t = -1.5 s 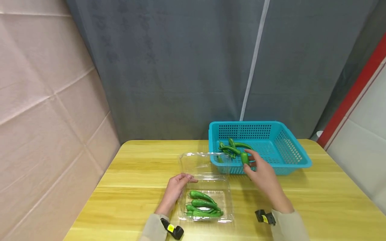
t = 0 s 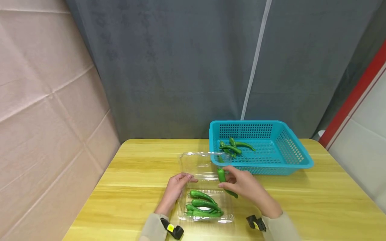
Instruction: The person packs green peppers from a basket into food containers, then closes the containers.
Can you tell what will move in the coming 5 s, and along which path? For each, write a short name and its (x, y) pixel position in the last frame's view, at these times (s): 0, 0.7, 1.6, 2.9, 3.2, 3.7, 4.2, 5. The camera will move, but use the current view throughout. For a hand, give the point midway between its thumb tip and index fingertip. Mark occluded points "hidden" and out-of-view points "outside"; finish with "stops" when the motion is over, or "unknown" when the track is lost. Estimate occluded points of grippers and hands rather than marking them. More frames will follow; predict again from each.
green pepper: (224, 183) (212, 191) (207, 190) (204, 194) stops
right hand: (219, 180) (210, 194) (205, 193) (207, 197) stops

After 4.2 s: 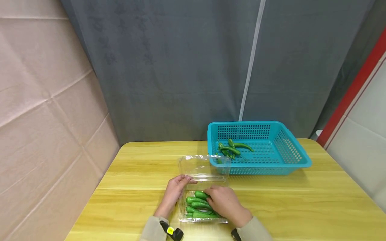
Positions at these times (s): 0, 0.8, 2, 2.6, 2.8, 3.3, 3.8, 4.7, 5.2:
right hand: (206, 197) (207, 197) (204, 198) (204, 196) (205, 194) (211, 187) (221, 179) (239, 166) (240, 165)

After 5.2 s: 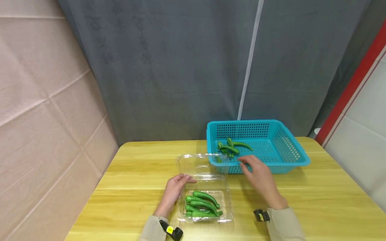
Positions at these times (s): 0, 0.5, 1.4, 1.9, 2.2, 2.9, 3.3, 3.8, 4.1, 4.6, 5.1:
green pepper: (218, 159) (218, 159) (218, 159) (218, 159) (218, 159) (218, 159) (218, 159) (218, 159) (218, 159) (220, 152) (228, 146)
right hand: (239, 164) (234, 162) (224, 157) (219, 157) (218, 157) (217, 158) (216, 158) (216, 154) (215, 154) (217, 152) (226, 146)

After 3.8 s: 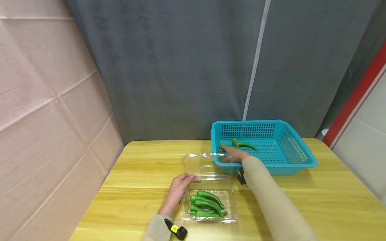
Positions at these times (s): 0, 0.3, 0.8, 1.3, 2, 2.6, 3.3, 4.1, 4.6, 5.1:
green pepper: (223, 159) (223, 159) (224, 152) (232, 146) (241, 137) (246, 140) (250, 152) (242, 168) (220, 184) (213, 186)
right hand: (220, 154) (220, 154) (222, 152) (230, 146) (240, 137) (245, 138) (250, 151) (240, 169) (218, 186) (211, 189)

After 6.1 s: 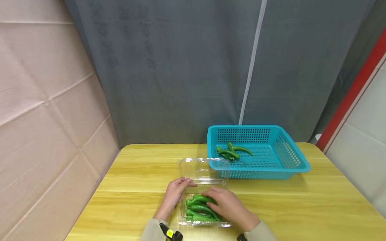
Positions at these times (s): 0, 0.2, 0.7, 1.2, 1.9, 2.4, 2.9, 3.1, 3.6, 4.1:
right hand: (204, 202) (204, 203) (205, 206) (205, 205) (205, 203) (205, 201) (211, 191) (215, 187) (228, 177) (240, 167)

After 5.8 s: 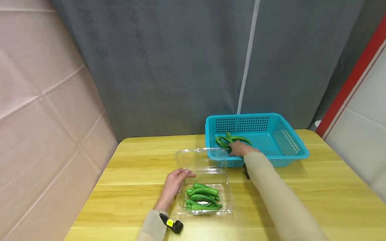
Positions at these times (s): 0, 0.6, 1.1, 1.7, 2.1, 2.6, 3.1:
green pepper: (228, 141) (228, 142) (230, 142) (229, 142) (231, 139) (232, 135) (232, 133)
right hand: (228, 151) (232, 153) (238, 148) (236, 145) (236, 141) (236, 137) (234, 136)

